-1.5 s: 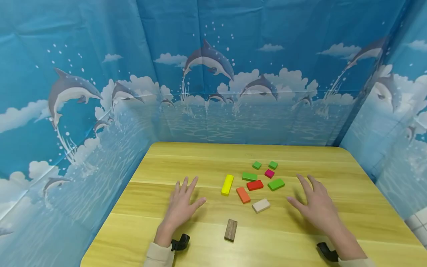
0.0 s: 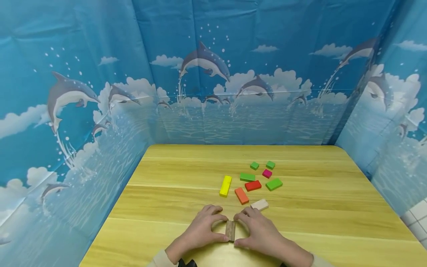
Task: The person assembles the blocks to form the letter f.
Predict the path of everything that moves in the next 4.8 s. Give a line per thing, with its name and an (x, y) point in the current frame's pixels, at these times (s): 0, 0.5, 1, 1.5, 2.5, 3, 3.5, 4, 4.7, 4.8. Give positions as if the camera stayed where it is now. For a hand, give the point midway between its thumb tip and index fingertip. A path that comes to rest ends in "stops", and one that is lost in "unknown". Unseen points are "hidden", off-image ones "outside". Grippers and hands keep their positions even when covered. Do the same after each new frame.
dark brown wooden block: (230, 231) (231, 229) (230, 222) stops
left hand: (236, 230) (236, 228) (236, 221) (237, 219) (226, 185) (229, 184) (233, 185) stops
right hand: (240, 232) (240, 232) (240, 224) (239, 222) (239, 225) stops

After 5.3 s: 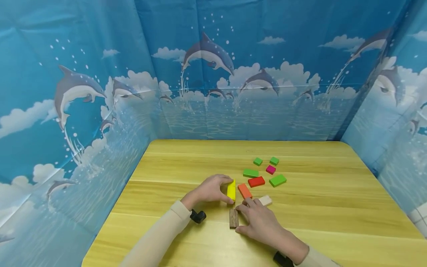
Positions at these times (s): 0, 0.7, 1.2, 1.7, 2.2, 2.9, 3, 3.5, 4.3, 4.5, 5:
yellow block: (232, 191) (231, 196) stops
left hand: (240, 190) (240, 196) (240, 194) (240, 195) (239, 197) (242, 214) stops
right hand: (242, 221) (242, 219) (243, 218) (243, 220) (248, 213) (264, 201) (265, 201) (266, 204) (267, 203) (267, 202) (265, 196)

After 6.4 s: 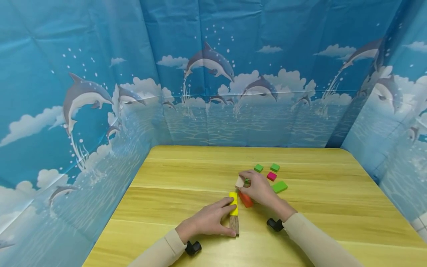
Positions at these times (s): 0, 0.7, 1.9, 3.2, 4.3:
pale wooden block: (240, 182) (234, 185) stops
right hand: (245, 181) (238, 184) (237, 186) (250, 187) (251, 196)

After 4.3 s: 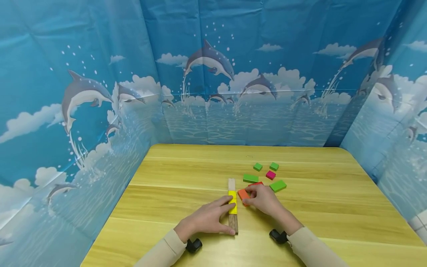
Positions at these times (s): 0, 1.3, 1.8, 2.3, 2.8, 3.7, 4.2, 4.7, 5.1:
orange block: (244, 196) (245, 195) (242, 183) (235, 173) (226, 169) (221, 174) (221, 177) stops
right hand: (250, 195) (251, 191) (249, 182) (242, 171) (233, 168) (229, 172) (229, 174) stops

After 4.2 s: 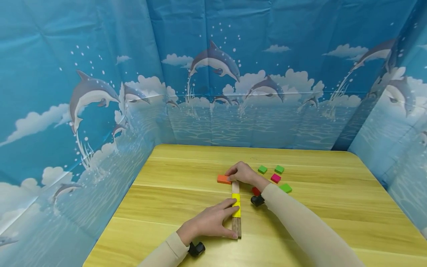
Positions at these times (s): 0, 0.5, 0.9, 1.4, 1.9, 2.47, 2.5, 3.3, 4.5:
right hand: (233, 177) (234, 180) (234, 179) (236, 170) (250, 173) (262, 185) (262, 186) (265, 192) (252, 190)

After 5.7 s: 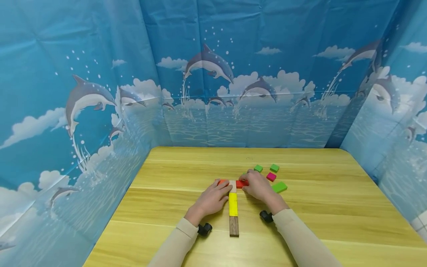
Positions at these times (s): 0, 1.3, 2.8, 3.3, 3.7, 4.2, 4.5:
long green block: hidden (250, 176) (251, 176) (251, 176) (252, 174) (251, 168) (249, 166)
right hand: (247, 185) (259, 173) (261, 176) (261, 174) (260, 172) (258, 164) (257, 161)

